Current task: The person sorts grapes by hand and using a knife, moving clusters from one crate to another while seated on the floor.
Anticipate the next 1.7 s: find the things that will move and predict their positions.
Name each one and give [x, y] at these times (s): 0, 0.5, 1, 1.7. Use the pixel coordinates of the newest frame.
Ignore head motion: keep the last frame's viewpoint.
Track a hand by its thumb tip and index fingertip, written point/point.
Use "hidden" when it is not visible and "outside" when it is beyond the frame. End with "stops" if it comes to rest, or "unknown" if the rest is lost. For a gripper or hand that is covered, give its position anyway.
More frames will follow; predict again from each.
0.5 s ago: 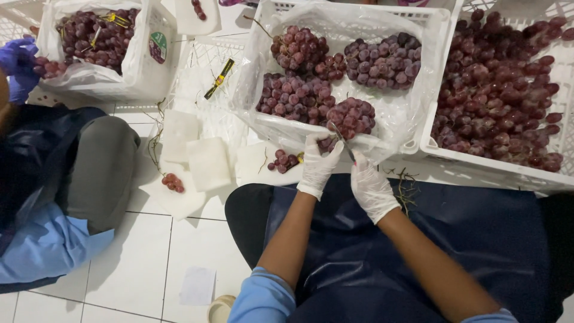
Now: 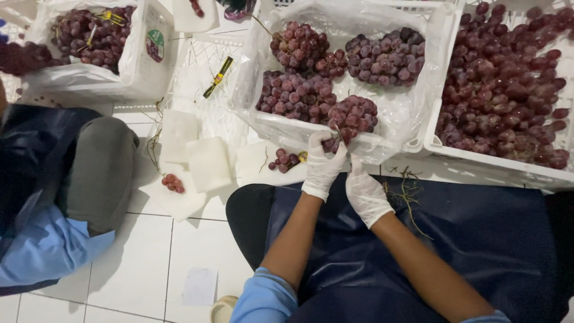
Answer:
right hand: [343, 177]/[342, 159] [352, 171]/[352, 149] [345, 171]/[353, 156] [356, 168]/[357, 149]

